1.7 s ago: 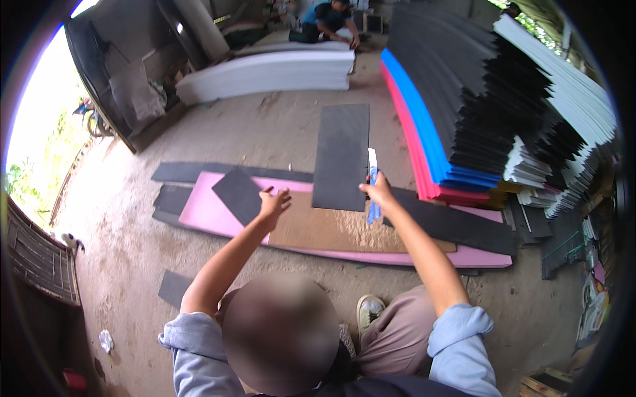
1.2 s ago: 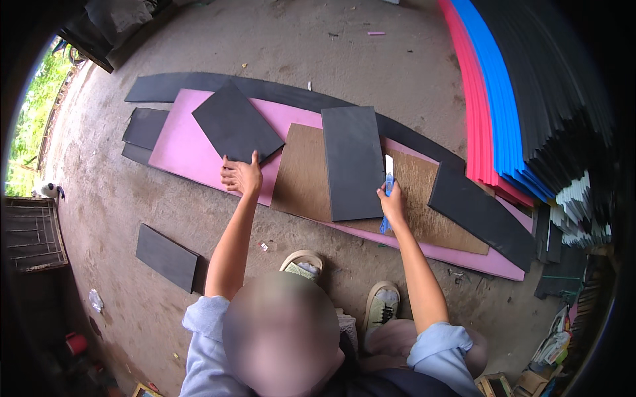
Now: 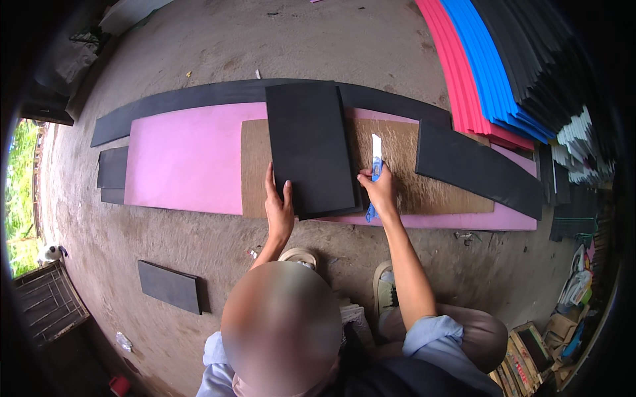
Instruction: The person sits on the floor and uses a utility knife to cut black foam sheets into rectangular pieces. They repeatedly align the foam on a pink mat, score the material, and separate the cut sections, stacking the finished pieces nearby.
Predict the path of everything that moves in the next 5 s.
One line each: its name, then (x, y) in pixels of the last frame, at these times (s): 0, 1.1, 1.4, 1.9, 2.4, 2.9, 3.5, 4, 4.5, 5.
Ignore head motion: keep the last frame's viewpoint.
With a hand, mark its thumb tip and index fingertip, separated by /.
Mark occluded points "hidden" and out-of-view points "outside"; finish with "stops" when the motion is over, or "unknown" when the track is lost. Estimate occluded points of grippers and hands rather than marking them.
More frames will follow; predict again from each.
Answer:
blue utility knife: (376, 175) (393, 182) (392, 182) (390, 181) (390, 180) (396, 180) (393, 180) (394, 180) (394, 180) (396, 140)
thick black foam rectangle: (310, 149) (345, 146) (345, 147) (343, 147) (342, 148) (346, 148) (338, 149) (337, 148) (345, 149) (345, 149)
left hand: (290, 182)/(270, 162) (324, 180)/(302, 147) (325, 180)/(302, 148) (323, 182)/(301, 150) (323, 183)/(301, 150) (337, 163)/(316, 120) (318, 163)/(300, 125) (318, 161)/(301, 123) (338, 170)/(332, 120) (354, 206)/(359, 140)
right hand: (360, 176)/(369, 173) (379, 182)/(387, 180) (379, 182)/(387, 180) (378, 182)/(385, 179) (378, 181)/(385, 178) (379, 177)/(388, 178) (379, 177)/(388, 176) (380, 177)/(389, 176) (381, 177)/(390, 176) (394, 129)/(395, 137)

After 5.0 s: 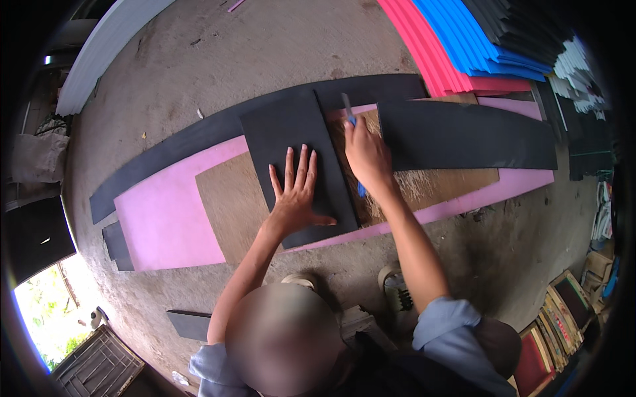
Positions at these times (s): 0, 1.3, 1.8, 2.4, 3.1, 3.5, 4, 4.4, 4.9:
blue utility knife: (355, 139) (370, 255) (371, 251) (329, 119) (340, 144) (363, 231) (367, 242) (342, 112) (333, 128)
left hand: (330, 225)/(312, 155) (329, 210)/(314, 143) (329, 210)/(312, 142) (334, 222)/(314, 151) (333, 219)/(312, 150) (329, 212)/(309, 142) (327, 207)/(307, 141) (333, 207)/(314, 152) (334, 208)/(313, 153)
right hand: (347, 128)/(354, 134) (360, 238)/(368, 232) (364, 240)/(372, 236) (319, 103)/(328, 104) (329, 132)/(331, 141) (355, 214)/(359, 210) (363, 236)/(366, 228) (334, 106)/(343, 108) (323, 111)/(329, 111)

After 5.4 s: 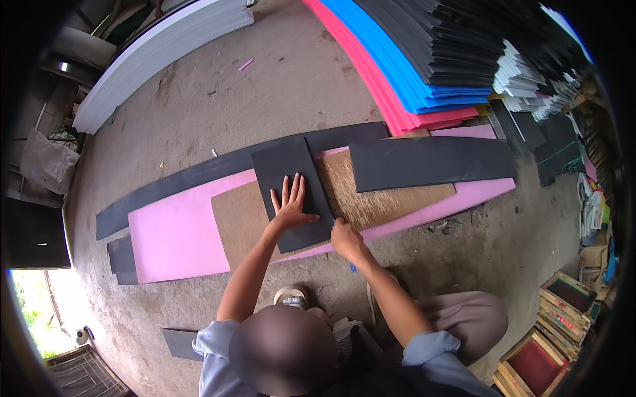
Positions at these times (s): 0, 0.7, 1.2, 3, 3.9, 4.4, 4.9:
blue utility knife: (344, 243) (351, 261) (320, 158) (334, 184) (376, 139) (392, 148) (348, 171)
black foam rectangle: hidden hidden hidden (317, 183) (311, 165) (316, 207) (279, 212)
thick black foam rectangle: (292, 195) (292, 195) (292, 195) (288, 196) (235, 232) stops
left hand: (317, 222)/(301, 177) (316, 219)/(301, 175) (320, 226)/(304, 182) (288, 213)/(258, 200) (207, 141)/(172, 121) (307, 179)/(285, 168) (275, 180)/(256, 160)
right hand: (336, 230)/(340, 226) (344, 249)/(349, 247) (316, 147)/(321, 151) (318, 185)/(328, 183) (350, 147)/(363, 140) (376, 152)/(378, 138) (346, 178)/(342, 162)

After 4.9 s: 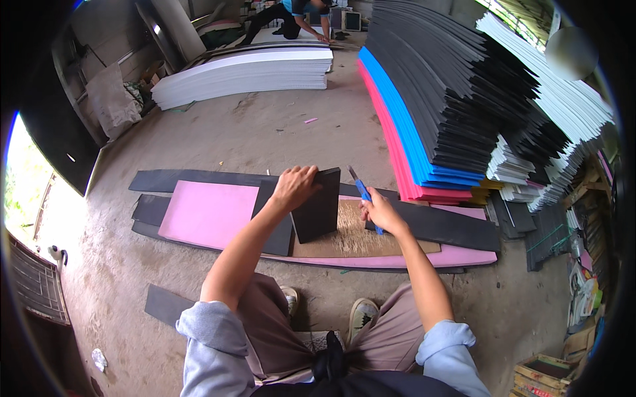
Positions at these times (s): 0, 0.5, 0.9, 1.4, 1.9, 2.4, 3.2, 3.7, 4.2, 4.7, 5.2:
blue utility knife: (366, 198) (356, 193) (354, 193) (353, 203) (349, 205) (346, 207) (347, 222) (348, 219) (337, 251) (359, 265) (388, 187)
black foam rectangle: (316, 207) (319, 210) (319, 211) (323, 214) (323, 214) (319, 211) (319, 209) (320, 206) (321, 205) (321, 214) (312, 195)
left hand: (322, 187)/(316, 170) (338, 180)/(334, 169) (339, 179)/(334, 171) (339, 189)/(335, 179) (342, 193)/(335, 181) (345, 192)/(336, 179) (343, 189)/(336, 177) (344, 191)/(336, 178) (342, 191)/(335, 179) (342, 194)/(335, 180) (281, 160)/(277, 155)
right hand: (363, 201)/(363, 192) (353, 197)/(360, 196) (353, 191)/(356, 200) (349, 192)/(353, 205) (345, 207)/(349, 213) (342, 212)/(351, 210) (343, 219)/(350, 217) (343, 216)/(349, 216) (333, 254)/(341, 247) (354, 258)/(357, 259) (369, 191)/(381, 184)

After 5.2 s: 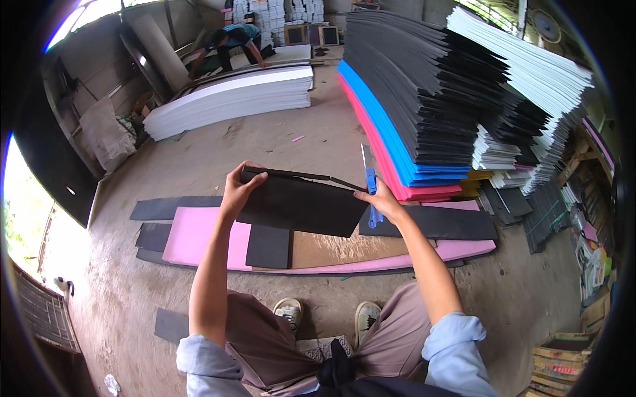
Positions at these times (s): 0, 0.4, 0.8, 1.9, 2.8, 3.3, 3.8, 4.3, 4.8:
blue utility knife: (372, 188) (381, 188) (361, 220) (351, 238) (351, 238) (351, 238) (351, 238) (351, 237) (388, 224)
black foam rectangle: (300, 203) (300, 199) (294, 189) (338, 170) (472, 288) (466, 281) stops
thin black foam strip: (323, 178) (332, 164) (342, 209) hidden (337, 214) (337, 214) (337, 214) (337, 214) (333, 201)
left hand: (268, 173)/(264, 170) (254, 174)/(248, 159) (266, 200)/(257, 197) (336, 198)/(324, 187) (438, 302)/(453, 283) (433, 294)/(449, 279) (328, 233)/(335, 222) (319, 253)/(319, 242) (341, 234)/(339, 228)
right hand: (355, 194)/(366, 186) (369, 186)/(372, 189) (354, 222)/(360, 218) (370, 184)/(377, 177) (463, 310)/(463, 313) (449, 297)/(462, 290) (406, 216)/(404, 212) (359, 245)/(360, 235) (388, 232)/(389, 231)

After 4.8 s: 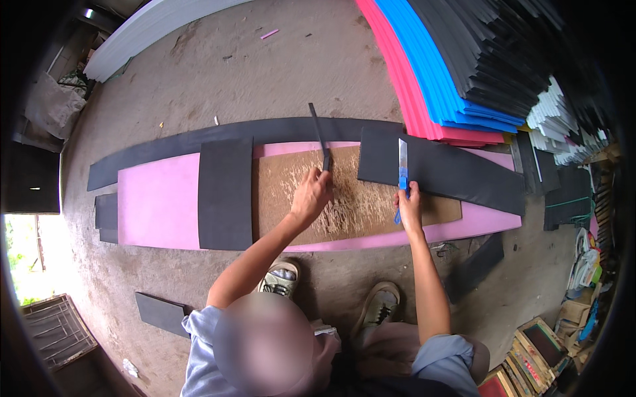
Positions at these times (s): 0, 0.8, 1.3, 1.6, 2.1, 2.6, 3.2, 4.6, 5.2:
blue utility knife: (402, 179) (418, 173) (302, 159) (281, 182) (282, 175) (367, 165) stops
thick black foam rectangle: (226, 194) (226, 194) (226, 194) (227, 190) (206, 187) (265, 195) (290, 194) stops
long black foam sheet: (443, 170) (446, 170) (347, 180) (339, 188) (335, 182) (398, 181) stops
thin black foam strip: (320, 138) (307, 132) stops
left hand: (332, 189)/(329, 179) (370, 156)/(361, 156) (237, 206)/(235, 207) (218, 228)/(196, 231) (179, 224)/(173, 218) (190, 178)/(198, 174) (235, 207)/(232, 198) (243, 239)/(236, 215) (240, 237)/(235, 215)
right hand: (401, 188)/(402, 187) (415, 181)/(418, 177) (303, 173)/(312, 164) (280, 202)/(292, 183) (280, 196)/(291, 176) (364, 174)/(372, 158) (350, 188)/(357, 176) (349, 188)/(353, 173) (347, 191)/(352, 178)

